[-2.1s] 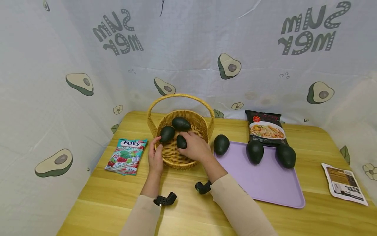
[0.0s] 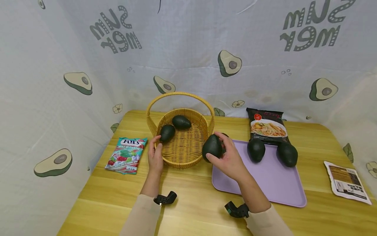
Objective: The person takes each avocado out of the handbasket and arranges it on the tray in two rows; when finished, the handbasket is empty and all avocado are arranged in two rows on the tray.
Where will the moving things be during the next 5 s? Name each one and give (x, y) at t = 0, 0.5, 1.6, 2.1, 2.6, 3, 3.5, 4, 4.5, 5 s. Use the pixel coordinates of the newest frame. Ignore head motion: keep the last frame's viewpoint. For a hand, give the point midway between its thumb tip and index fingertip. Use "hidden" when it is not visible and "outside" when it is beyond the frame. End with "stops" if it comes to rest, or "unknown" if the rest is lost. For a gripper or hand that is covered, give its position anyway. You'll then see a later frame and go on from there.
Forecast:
dark green avocado: (213, 148) (221, 161) (221, 177) stops
right hand: (218, 144) (227, 155) (223, 172) (227, 169) (233, 159) (234, 156) (219, 162) (194, 159) (180, 144) (174, 128)

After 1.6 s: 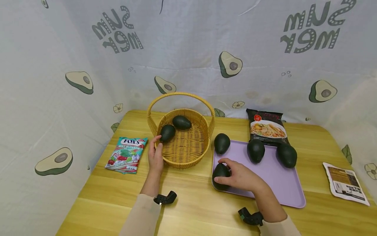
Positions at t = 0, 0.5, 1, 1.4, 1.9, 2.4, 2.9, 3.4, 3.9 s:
right hand: (223, 172) (226, 169) (233, 160) (234, 157) (220, 163) (195, 159) (180, 144) (175, 128) (174, 128)

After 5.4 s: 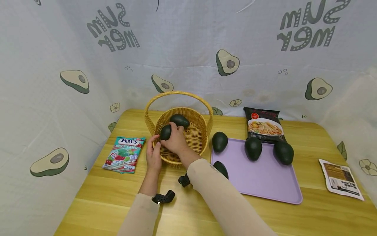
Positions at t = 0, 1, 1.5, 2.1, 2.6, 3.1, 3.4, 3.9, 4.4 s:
dark green avocado: (166, 132) (171, 123) (175, 123) (181, 129) (192, 135) (212, 140) (221, 143) (239, 152) (251, 164)
right hand: (172, 131) (176, 121) (181, 119) (187, 121) (197, 128) (217, 134) (227, 138) (246, 145) (257, 158)

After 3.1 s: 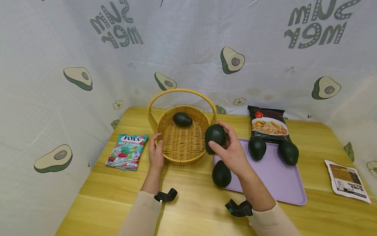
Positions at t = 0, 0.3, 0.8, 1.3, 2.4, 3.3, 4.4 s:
dark green avocado: (215, 139) (224, 143) (243, 152) (255, 165) (262, 181) stops
right hand: (221, 133) (230, 137) (250, 145) (261, 159) (267, 174) stops

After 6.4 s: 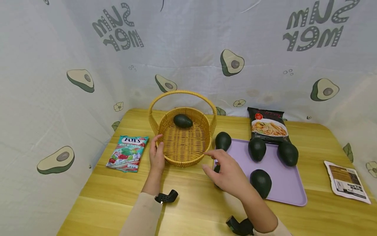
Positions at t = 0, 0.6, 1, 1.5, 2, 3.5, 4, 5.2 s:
right hand: (210, 161) (189, 148) (183, 137) (181, 125) (184, 122) (188, 125) (186, 127) (182, 120)

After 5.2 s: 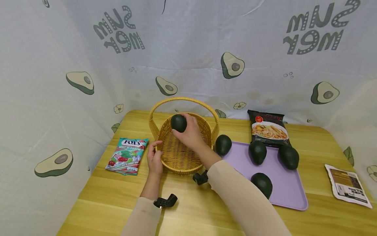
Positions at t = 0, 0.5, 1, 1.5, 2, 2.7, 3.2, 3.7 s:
dark green avocado: (179, 123) (177, 123) (182, 130) (207, 142) (247, 150) (293, 177) (300, 190) (300, 191)
right hand: (183, 123) (181, 122) (186, 130) (211, 143) (252, 148) (302, 171) (309, 185) (308, 186)

